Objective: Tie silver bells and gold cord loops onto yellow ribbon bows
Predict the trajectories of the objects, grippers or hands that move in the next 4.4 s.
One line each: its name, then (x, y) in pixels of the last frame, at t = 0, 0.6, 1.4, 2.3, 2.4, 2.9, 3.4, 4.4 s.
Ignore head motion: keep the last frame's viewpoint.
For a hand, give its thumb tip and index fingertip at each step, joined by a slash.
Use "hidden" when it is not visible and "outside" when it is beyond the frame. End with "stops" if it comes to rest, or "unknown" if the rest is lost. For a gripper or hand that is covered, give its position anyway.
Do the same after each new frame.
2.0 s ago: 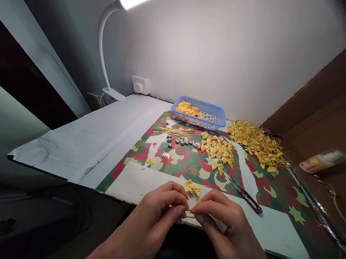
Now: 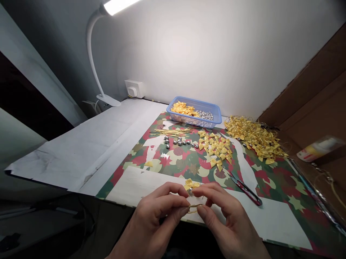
yellow ribbon bow with silver bell: (192, 186) (192, 186) (192, 186) (191, 185) (193, 186) (200, 192) (199, 194) (197, 196)
gold cord loop: (194, 209) (192, 210) (194, 209) (203, 209) (203, 208) (199, 200) (198, 205) hidden
left hand: (186, 206)/(194, 217) (186, 207)/(195, 222) (190, 204)/(196, 220) (187, 187)/(193, 184) (188, 187)/(191, 189) (200, 188)/(201, 197) (206, 190)/(203, 196) (207, 201)/(201, 195)
right hand: (199, 208)/(191, 197) (199, 208)/(194, 215) (202, 206)/(200, 219) (210, 202)/(208, 214) (209, 201)/(208, 213) (205, 197)/(201, 207) (206, 200)/(199, 207) (209, 204)/(203, 208)

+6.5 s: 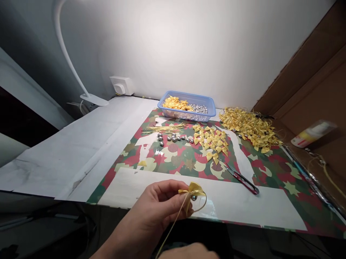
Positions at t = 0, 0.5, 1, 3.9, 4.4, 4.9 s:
yellow ribbon bow with silver bell: (192, 193) (190, 196) (190, 195) (190, 200) (195, 206) (198, 210)
gold cord loop: (199, 201) (190, 213) (190, 212) (184, 211) (197, 209) (201, 218)
needle with gold thread: hidden hidden (196, 202) hidden hidden (182, 154)
left hand: (197, 195)/(191, 194) (192, 200)/(188, 196) (195, 199)/(188, 196) (192, 201)/(189, 206) (195, 204)/(188, 216) (199, 212)/(197, 217)

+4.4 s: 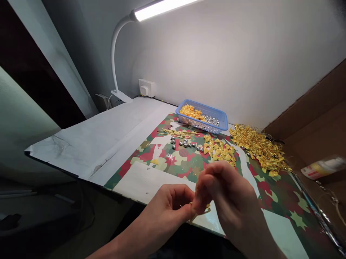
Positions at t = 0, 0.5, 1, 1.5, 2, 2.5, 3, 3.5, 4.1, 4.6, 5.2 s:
yellow ribbon bow with silver bell: (204, 208) (207, 213) (199, 211) (198, 202) (197, 199) (200, 200) (199, 204) (199, 205) (197, 207) stops
gold cord loop: (206, 211) (209, 221) (204, 218) (199, 216) (195, 214) (196, 212) (196, 217) hidden hidden hidden hidden
left hand: (205, 206)/(198, 216) (207, 215)/(206, 219) (207, 212)/(199, 212) (202, 201)/(198, 201) (190, 200)/(195, 189) (195, 196)/(196, 205) (202, 203)/(199, 219) (200, 205)/(199, 223) (196, 202)/(189, 223) (195, 211)/(194, 225) (196, 210)/(195, 221)
right hand: (206, 178)/(204, 189) (206, 138)/(208, 146) (214, 193)/(208, 203) (203, 201)/(201, 218) (204, 203)/(201, 216) (203, 201)/(201, 216) (201, 205)/(199, 220) (202, 206)/(199, 221) (202, 215)/(202, 228) stops

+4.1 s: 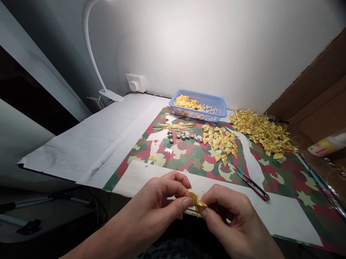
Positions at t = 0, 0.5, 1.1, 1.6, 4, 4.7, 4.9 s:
yellow ribbon bow with silver bell: (196, 201) (196, 202) (195, 202) (195, 205) (192, 194) (193, 193) (194, 192)
left hand: (195, 197)/(189, 219) (194, 206)/(194, 221) (195, 206)/(194, 217) (193, 208)/(196, 220) (195, 193)/(193, 205) (194, 189)/(192, 198) (196, 190)/(194, 200)
right hand: (202, 209)/(203, 222) (202, 209)/(202, 223) (202, 209)/(202, 223) (194, 208)/(200, 220) unknown

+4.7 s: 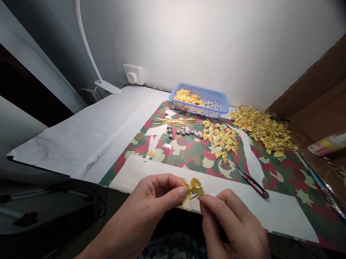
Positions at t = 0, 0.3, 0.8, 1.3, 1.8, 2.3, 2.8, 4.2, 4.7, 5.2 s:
yellow ribbon bow with silver bell: (192, 190) (194, 190) (194, 192) (197, 193) (197, 197) (202, 200) (195, 191) (191, 188) (193, 188) (192, 194)
gold cord loop: (195, 204) (196, 203) (190, 204) (191, 206) (192, 211) (192, 217) hidden hidden hidden (192, 210)
left hand: (194, 187)/(192, 196) (196, 188)/(193, 197) (196, 191)/(193, 201) (200, 191)/(198, 204) (199, 189)/(194, 203) (204, 194)/(201, 210) (193, 192)/(199, 208) (187, 186)/(188, 199) (187, 187)/(188, 200) (187, 193)/(189, 207)
right hand: (208, 206)/(200, 205) (208, 205)/(201, 207) (208, 200)/(200, 205) (206, 198)/(200, 207) (207, 197)/(202, 206) (204, 195)/(201, 185) (208, 198)/(200, 197) unknown

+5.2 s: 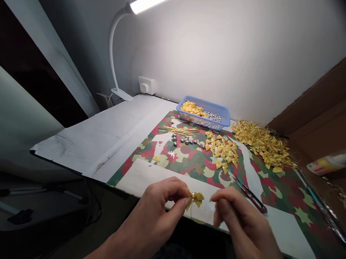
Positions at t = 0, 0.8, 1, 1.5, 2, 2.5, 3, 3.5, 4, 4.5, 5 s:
yellow ribbon bow with silver bell: (195, 199) (196, 198) (191, 193) (196, 194) (191, 189) (190, 188) (191, 192) (186, 197) (190, 193) (190, 187) (188, 188)
gold cord loop: (194, 214) (192, 210) (193, 202) (197, 205) hidden hidden hidden hidden hidden hidden (191, 194)
needle with gold thread: hidden hidden (235, 182) (237, 170) (182, 220) hidden hidden hidden hidden hidden hidden
left hand: (191, 196)/(191, 210) (198, 192)/(195, 198) (190, 188)/(190, 181) (190, 196)/(195, 210) (197, 197)/(194, 210) (195, 188)/(192, 202) (196, 189)/(191, 204) (189, 182)/(181, 200) (195, 192)/(190, 208) (193, 185)/(189, 201) (187, 183)/(181, 200)

